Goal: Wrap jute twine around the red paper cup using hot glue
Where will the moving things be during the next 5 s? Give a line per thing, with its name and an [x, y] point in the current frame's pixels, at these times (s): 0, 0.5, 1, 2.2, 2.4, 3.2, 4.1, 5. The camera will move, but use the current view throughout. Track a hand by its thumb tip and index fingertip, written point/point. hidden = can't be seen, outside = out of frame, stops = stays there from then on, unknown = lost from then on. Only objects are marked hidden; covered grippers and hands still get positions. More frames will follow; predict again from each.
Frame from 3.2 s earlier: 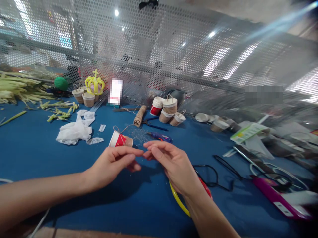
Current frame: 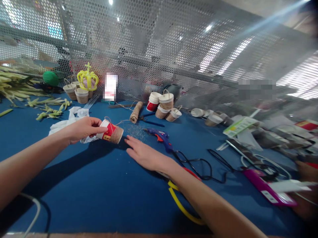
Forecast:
red paper cup partly wrapped in twine: [111, 132] [120, 142] [130, 157] [131, 161] [132, 160] [133, 163] [125, 145] [123, 154]
jute twine strand: [121, 122] [121, 122] [130, 132] [144, 149] [144, 149] [137, 140] [124, 129] [124, 129]
left hand: [109, 130]/[101, 133] [116, 141]/[112, 143] [124, 163]/[119, 164] [128, 153]/[124, 157] [128, 156]/[124, 159] [128, 161]/[123, 163] [122, 141]/[120, 144] [125, 138]/[129, 147]
right hand: [130, 147]/[129, 138] [154, 159]/[154, 158] [129, 147]/[130, 143] [147, 142]/[144, 138] [146, 142]/[143, 139] [141, 147]/[136, 144] [135, 147]/[137, 137] [125, 165]/[125, 145]

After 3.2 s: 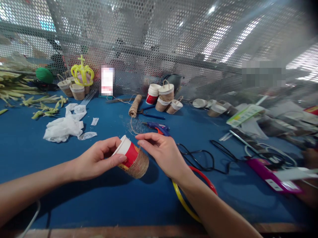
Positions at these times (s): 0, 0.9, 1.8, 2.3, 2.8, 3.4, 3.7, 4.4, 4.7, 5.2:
red paper cup partly wrapped in twine: [132, 158] [123, 140] [121, 149] [117, 140] [117, 144] [113, 139] [100, 117] [119, 146] stops
blue hot glue gun: [161, 128] [161, 128] [161, 128] [161, 128] [161, 128] [161, 128] [161, 128] [162, 127] [166, 118] [157, 150]
jute twine strand: [135, 134] [120, 124] stops
scissors with red and yellow handles: [188, 176] [188, 176] [188, 176] [178, 179] [182, 180] [181, 174] stops
left hand: [125, 156]/[122, 159] [120, 136]/[118, 139] [122, 133]/[127, 141] [122, 126]/[123, 132] [122, 134]/[121, 142] [114, 129]/[112, 135] [97, 104]/[101, 108] [121, 143]/[117, 154] [121, 139]/[112, 152] [121, 136]/[123, 147]
right hand: [140, 141]/[135, 138] [134, 141]/[136, 131] [124, 160]/[123, 139] [157, 148]/[159, 145] [158, 155]/[154, 150] [140, 134]/[141, 137] [145, 141]/[144, 135] [163, 135]/[163, 133] [160, 127]/[162, 129] [148, 157]/[154, 163]

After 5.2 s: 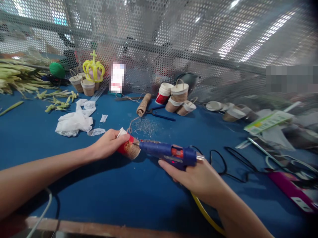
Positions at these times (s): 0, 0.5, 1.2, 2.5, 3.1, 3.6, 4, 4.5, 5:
blue hot glue gun: [170, 153] [166, 158] [166, 159] [170, 154] [171, 152] [170, 157] [165, 162] [171, 150] [171, 150]
left hand: [131, 136]/[131, 147] [131, 136]/[136, 146] [131, 136]/[133, 147] [130, 142]/[123, 155] [129, 144]/[118, 154] [131, 141]/[129, 154] [131, 140]/[135, 152] [129, 144]/[119, 154] [128, 146]/[120, 155]
right hand: [159, 160]/[166, 167] [158, 163]/[163, 167] [158, 163]/[164, 168] [162, 159]/[170, 170] [161, 159]/[174, 172] [161, 163]/[166, 169] [162, 164]/[159, 170] [161, 159]/[172, 170] [160, 158]/[171, 168]

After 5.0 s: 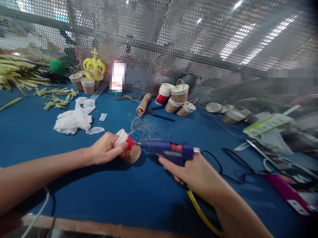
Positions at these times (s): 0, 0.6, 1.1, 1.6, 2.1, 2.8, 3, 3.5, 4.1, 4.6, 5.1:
red paper cup partly wrapped in twine: [128, 147] [127, 145] [127, 145] [127, 142] [126, 142] [132, 151] [130, 151] [131, 159] stops
blue hot glue gun: [169, 149] [168, 156] [169, 155] [182, 133] [173, 124] [168, 131] stops
jute twine strand: [132, 123] [132, 123] [132, 123] [132, 123] [132, 123] [133, 125] [139, 132] [146, 141] stops
left hand: [127, 144]/[117, 153] [130, 140]/[127, 153] [130, 139]/[123, 152] [127, 136]/[117, 148] [126, 134]/[122, 146] [130, 150]/[120, 161] [131, 143]/[120, 156] [134, 142]/[127, 157] [134, 148]/[128, 162] stops
right hand: [158, 157]/[168, 167] [160, 163]/[166, 170] [159, 161]/[165, 168] [170, 142]/[174, 146] [169, 128]/[169, 127] [131, 130]/[125, 135] [137, 129]/[134, 131] [146, 132]/[145, 131] [140, 136]/[138, 136] [144, 132]/[142, 132] [143, 133]/[141, 135]

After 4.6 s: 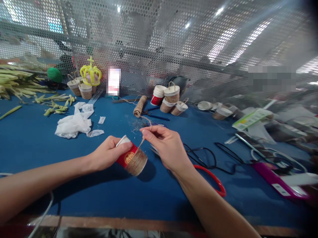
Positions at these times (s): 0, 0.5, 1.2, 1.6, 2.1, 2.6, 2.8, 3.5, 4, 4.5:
red paper cup partly wrapped in twine: [132, 157] [132, 157] [132, 159] [132, 156] [127, 138] [128, 139] [127, 138] [128, 134] [127, 134] [126, 139]
jute twine strand: [143, 138] [142, 139] [142, 133] [140, 131] [136, 121] stops
left hand: [134, 144]/[128, 158] [134, 144]/[127, 159] [131, 149]/[117, 163] [132, 144]/[124, 158] [125, 127]/[131, 132] [126, 128]/[133, 133] [123, 125]/[131, 130] [132, 143]/[135, 135] [130, 141]/[134, 134] [130, 131]/[132, 137]
right hand: [142, 131]/[140, 131] [140, 132]/[139, 134] [135, 139]/[134, 142] [135, 137]/[134, 136] [133, 143]/[139, 126] [135, 143]/[140, 127] [138, 140]/[141, 127] [138, 139]/[144, 143] [137, 148]/[140, 148] [137, 150]/[142, 154]

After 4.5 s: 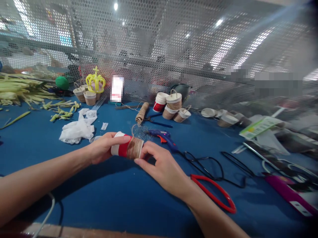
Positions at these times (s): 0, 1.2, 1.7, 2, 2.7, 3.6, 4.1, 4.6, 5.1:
red paper cup partly wrapped in twine: [127, 146] [130, 154] [129, 156] [128, 156] stops
blue hot glue gun: [164, 136] [164, 136] [164, 136] [164, 136] [163, 136] [175, 141] [164, 162] [162, 165] [162, 165]
jute twine strand: [133, 129] [133, 129] [128, 137] [127, 136] [126, 131] stops
left hand: [132, 139]/[133, 145] [133, 154]/[131, 162] [133, 150]/[126, 158] [131, 146]/[127, 156] [130, 147]/[129, 157] [129, 146]/[130, 155] [130, 146]/[132, 154] [129, 146]/[134, 153] [131, 147]/[134, 155]
right hand: [138, 159]/[144, 162] [148, 142]/[145, 147] [135, 147]/[125, 145] [136, 148]/[128, 146] [163, 140]/[166, 141] [169, 151]/[165, 152] [156, 169]/[163, 173] [155, 171]/[164, 177] [155, 169]/[162, 173]

